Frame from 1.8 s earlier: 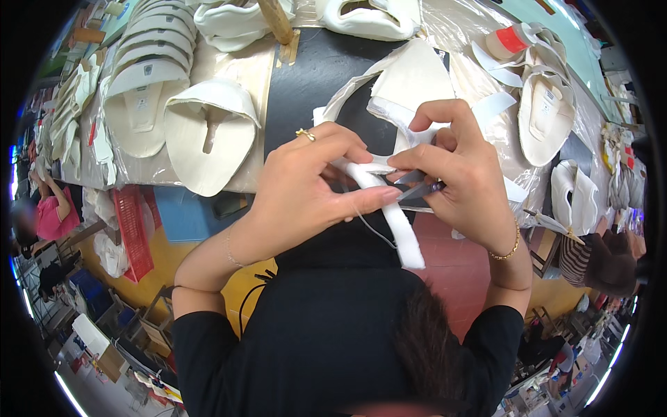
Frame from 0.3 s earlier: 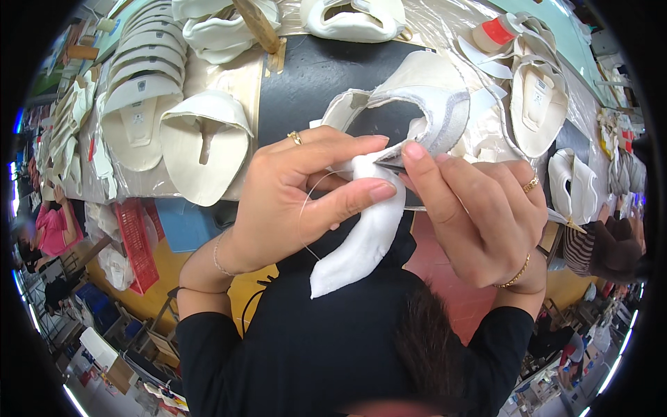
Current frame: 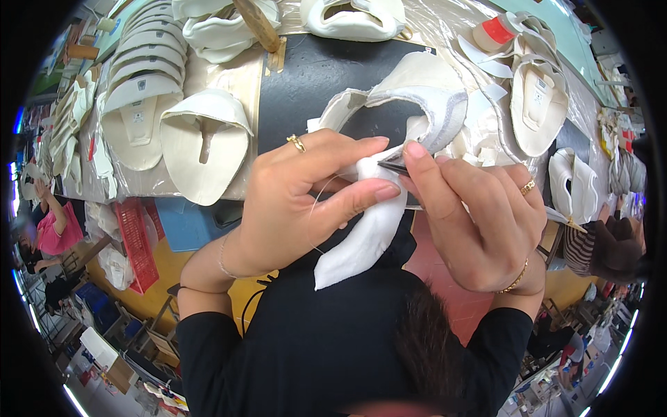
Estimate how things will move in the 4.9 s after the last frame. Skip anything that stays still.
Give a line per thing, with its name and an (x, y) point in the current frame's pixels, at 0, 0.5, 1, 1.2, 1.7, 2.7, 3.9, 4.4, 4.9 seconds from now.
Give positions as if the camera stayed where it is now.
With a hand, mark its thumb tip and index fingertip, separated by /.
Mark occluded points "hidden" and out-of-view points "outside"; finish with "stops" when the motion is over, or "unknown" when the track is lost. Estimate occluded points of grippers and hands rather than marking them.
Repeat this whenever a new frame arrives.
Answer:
white fabric shoe upper with padded lining: (432, 94) (398, 84) (389, 87) (389, 86) (409, 81) (412, 90) (402, 87) (419, 84) (410, 83)
dark thread snips: (396, 167) (393, 165) (412, 175) (425, 171) (454, 149) (397, 176) (448, 167) (403, 171) (399, 181)
left hand: (382, 193)/(382, 144) (367, 185)/(375, 141) (366, 189)/(360, 172) (368, 190)/(366, 173) (371, 186)/(377, 145) (383, 199)/(374, 153) (364, 191)/(368, 162) (375, 195)/(376, 145) (374, 201)/(377, 151)
right hand: (432, 187)/(419, 151) (422, 188)/(408, 154) (390, 186)/(381, 166) (395, 181)/(391, 159) (411, 175)/(428, 128) (419, 182)/(420, 182) (397, 167)/(412, 147) (427, 187)/(424, 171) (424, 187)/(424, 189)

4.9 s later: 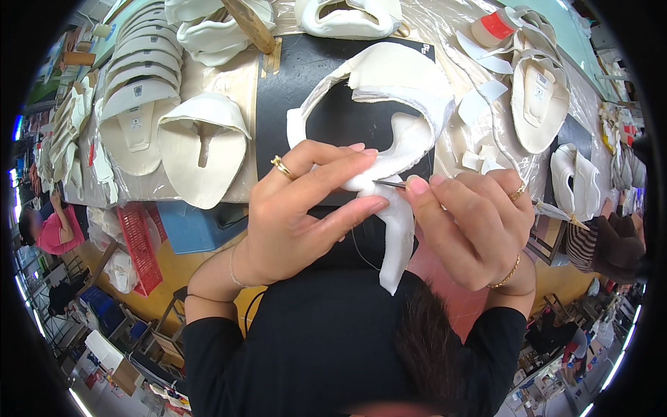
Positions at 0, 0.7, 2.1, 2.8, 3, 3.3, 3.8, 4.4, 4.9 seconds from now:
white fabric shoe upper with padded lining: (406, 83) (397, 90) (387, 79) (436, 86) (437, 83) (433, 80) (410, 87) (393, 91) (393, 74)
dark thread snips: (396, 185) (405, 181) (439, 157) (402, 161) (393, 159) (389, 158) (421, 177) (414, 194) (431, 160)
left hand: (372, 205)/(373, 155) (372, 202)/(356, 172) (358, 185)/(362, 163) (372, 181)/(365, 130) (372, 184)/(363, 131) (382, 183)/(368, 127) (363, 188)/(360, 150) (354, 209)/(365, 185) (363, 181)/(364, 147)
right hand: (422, 191)/(422, 194) (404, 182)/(389, 170) (394, 165)/(397, 151) (422, 175)/(420, 156) (425, 180)/(414, 153) (429, 184)/(410, 154) (407, 178)/(399, 159) (402, 188)/(390, 178) (395, 158)/(397, 126)

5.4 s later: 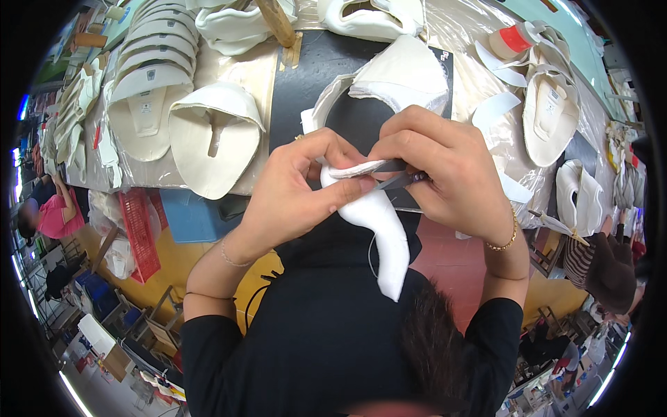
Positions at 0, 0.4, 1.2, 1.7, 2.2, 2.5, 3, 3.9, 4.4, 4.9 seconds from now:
white fabric shoe upper with padded lining: (404, 81) (402, 78) (405, 70) (402, 75) (411, 68) (421, 67) (433, 73) (424, 73) (389, 85) (393, 67)
dark thread snips: (403, 174) (401, 168) (428, 154) (413, 167) (445, 151) (473, 148) (438, 181) (441, 192) (407, 187) (453, 152)
left hand: (356, 189)/(351, 176) (350, 174)/(347, 169) (351, 167)/(362, 156) (352, 170)/(346, 153) (362, 181)/(364, 161) (378, 190)/(386, 159) (386, 212)/(387, 148) (367, 207)/(375, 161) (365, 193)/(350, 184) (375, 181)/(366, 167)
right hand: (416, 166)/(386, 154) (416, 162)/(382, 148) (422, 151)/(393, 139) (422, 159)/(389, 151) (415, 158)/(408, 140) (429, 153)/(426, 135) (440, 190)/(458, 169) (431, 186)/(439, 167) (406, 181)/(388, 171) (404, 157)/(414, 123)

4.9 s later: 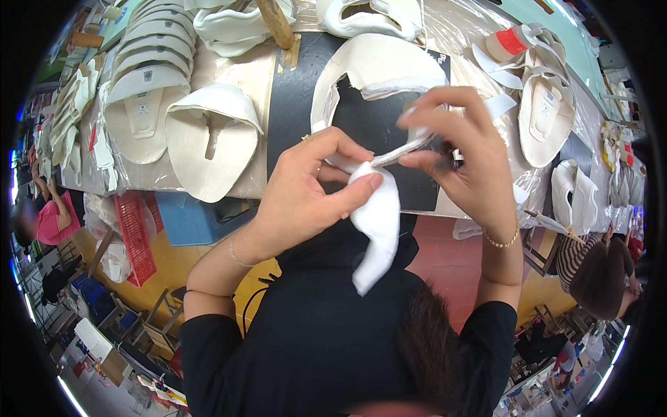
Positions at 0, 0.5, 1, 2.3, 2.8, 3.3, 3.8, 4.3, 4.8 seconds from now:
white fabric shoe upper with padded lining: (394, 71) (420, 77) (417, 80) (373, 70) (374, 69) (376, 60) (404, 69) (434, 99) (414, 73)
dark thread snips: (452, 154) (410, 166) (404, 169) (386, 148) (393, 158) (429, 130) (461, 122) (403, 153) (401, 163)
left hand: (376, 184)/(366, 169) (390, 188)/(385, 150) (390, 188)/(382, 157) (334, 175)/(323, 166) (338, 174)/(332, 165) (350, 168)/(349, 159) (370, 171)/(366, 146) (377, 178)/(371, 143) (377, 182)/(378, 155)
right hand: (404, 159)/(414, 126) (441, 178)/(440, 182) (438, 177)/(440, 195) (394, 147)/(365, 138) (405, 150)/(377, 146) (397, 130)/(394, 119) (429, 120)/(442, 97) (425, 175)/(425, 146) (423, 173)/(428, 170)

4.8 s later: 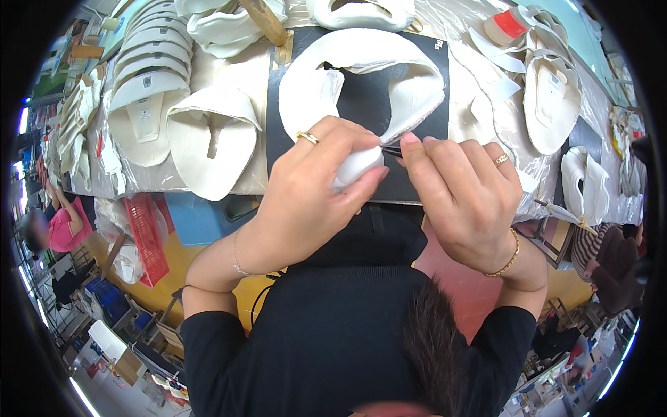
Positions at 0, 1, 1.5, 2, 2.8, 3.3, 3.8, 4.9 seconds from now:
white fabric shoe upper with padded lining: (401, 57) (373, 81) (367, 67) (397, 59) (407, 63) (337, 72) (339, 41) (334, 47)
dark thread snips: (394, 151) (395, 189) (403, 174) (447, 137) (384, 163) (383, 118) (339, 126) (368, 132)
left hand: (372, 172)/(369, 143) (361, 186)/(347, 179) (346, 179)/(340, 165) (362, 174)/(351, 142) (361, 185)/(360, 151) (352, 209)/(327, 173) (321, 187)/(318, 166) (339, 176)/(324, 162)
right hand: (419, 160)/(423, 157) (396, 179)/(390, 169) (400, 165)/(388, 157) (415, 150)/(445, 108) (408, 178)/(412, 179) (366, 138)/(353, 101) (341, 135)/(314, 108) (358, 140)/(349, 115)

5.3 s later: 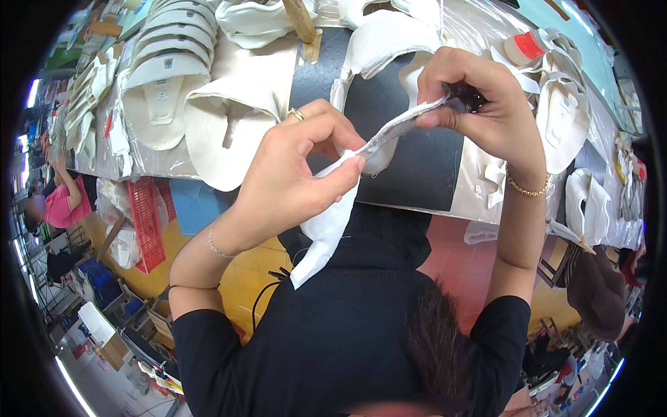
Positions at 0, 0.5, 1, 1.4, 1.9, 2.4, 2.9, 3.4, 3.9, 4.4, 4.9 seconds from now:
white fabric shoe upper with padded lining: (388, 47) (439, 71) (450, 77) (455, 77) (438, 74) (415, 68) (417, 53) (407, 53) (409, 45) (421, 48) (419, 48)
dark thread snips: (465, 98) (479, 180) (427, 154) (435, 153) (438, 174) (384, 152) (388, 136) (393, 135) (409, 126) (418, 126) (478, 104)
left hand: (359, 164)/(356, 151) (387, 173)/(392, 147) (402, 171)/(412, 141) (421, 171)/(428, 143) (393, 171)/(391, 145) (361, 165)/(347, 153) (368, 154)/(362, 137) (348, 153)/(346, 145) (351, 152)/(352, 142) (359, 144)/(362, 136) (388, 139)/(392, 128)
right hand: (420, 124)/(431, 100) (440, 165)/(462, 141) (448, 160)/(454, 179) (455, 158)/(458, 180) (441, 170)/(458, 148) (395, 157)/(395, 138) (402, 139)/(402, 118) (400, 148)/(402, 123) (403, 140)/(412, 117) (419, 135)/(424, 116) (442, 108)/(452, 94)

